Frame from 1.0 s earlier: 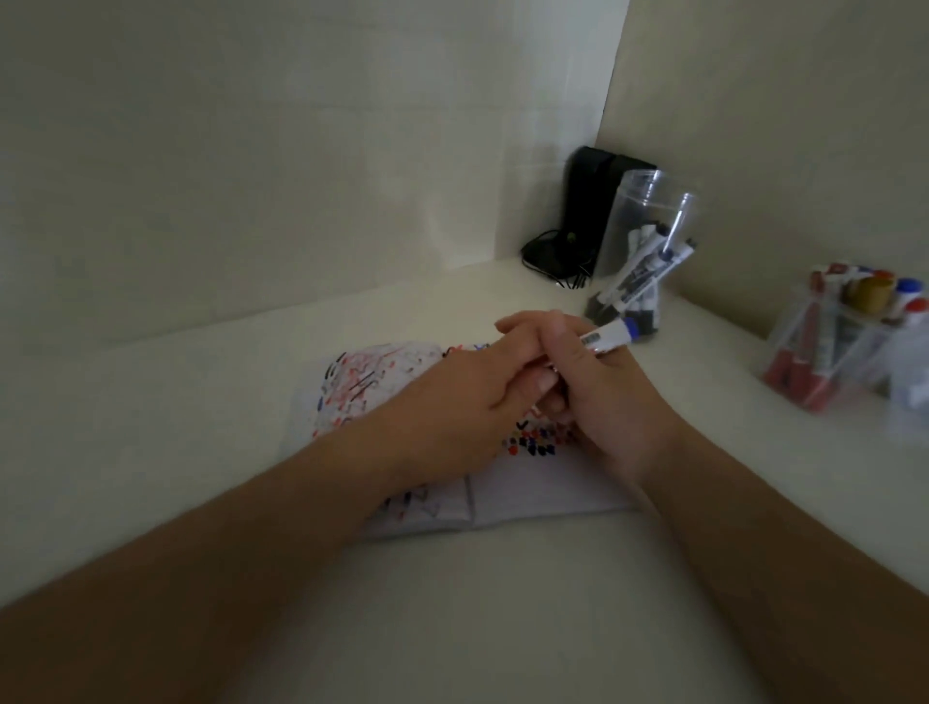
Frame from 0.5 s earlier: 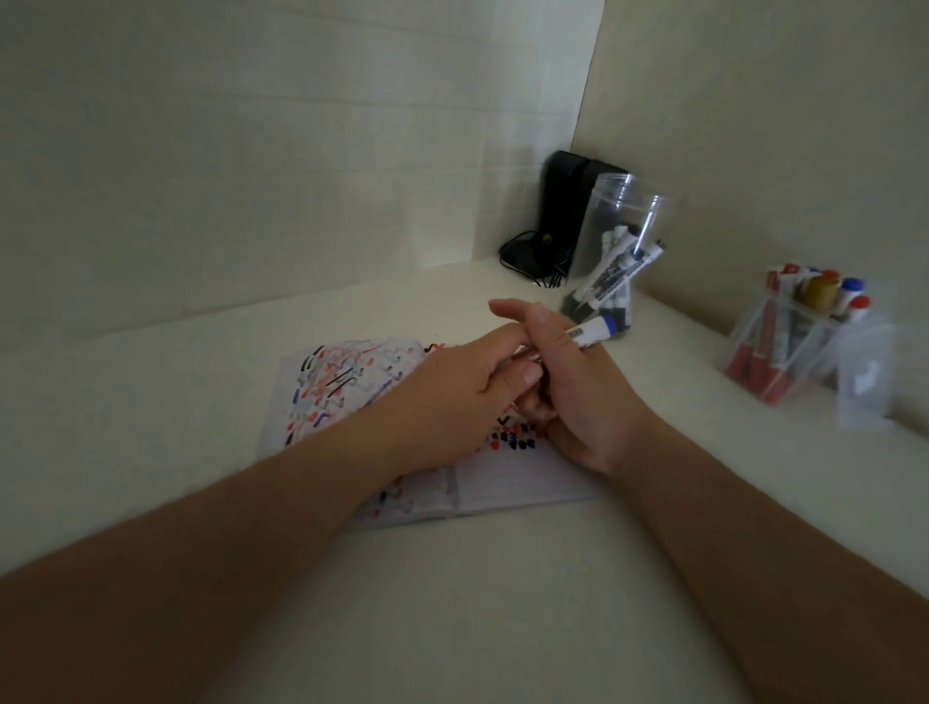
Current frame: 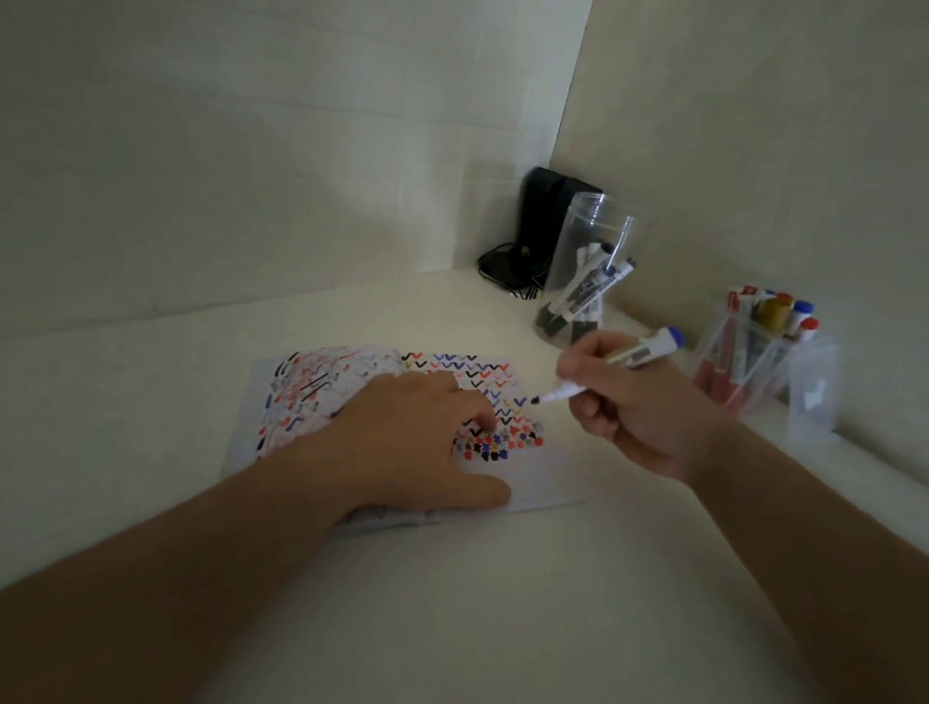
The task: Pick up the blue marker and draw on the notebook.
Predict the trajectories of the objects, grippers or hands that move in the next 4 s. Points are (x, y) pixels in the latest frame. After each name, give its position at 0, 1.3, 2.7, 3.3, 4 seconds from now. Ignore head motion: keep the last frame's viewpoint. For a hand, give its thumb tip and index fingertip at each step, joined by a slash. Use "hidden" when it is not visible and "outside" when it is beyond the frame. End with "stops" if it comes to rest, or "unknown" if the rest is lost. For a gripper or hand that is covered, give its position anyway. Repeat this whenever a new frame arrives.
white marker with blue cap: (613, 363) (579, 402) (529, 382) (525, 379) (889, 329)
left hand: (510, 488)/(496, 424) (521, 492)/(512, 421) (477, 392)/(492, 359) (467, 391)/(484, 363) (809, 339)/(821, 328)
right hand: (549, 370)/(572, 381) (522, 427)/(562, 428) (550, 366)/(552, 386) (544, 368)/(543, 392) outside/(888, 330)

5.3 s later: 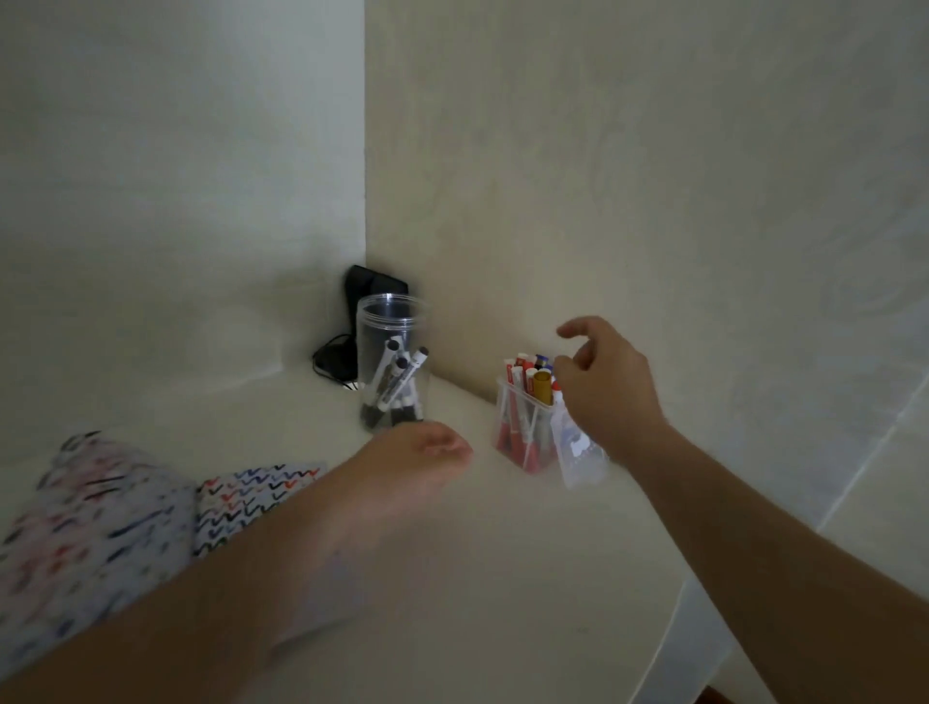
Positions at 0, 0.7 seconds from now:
left hand: (474, 452)/(473, 459) (215, 652)/(233, 545)
right hand: (564, 362)/(557, 336) (271, 571)/(283, 551)

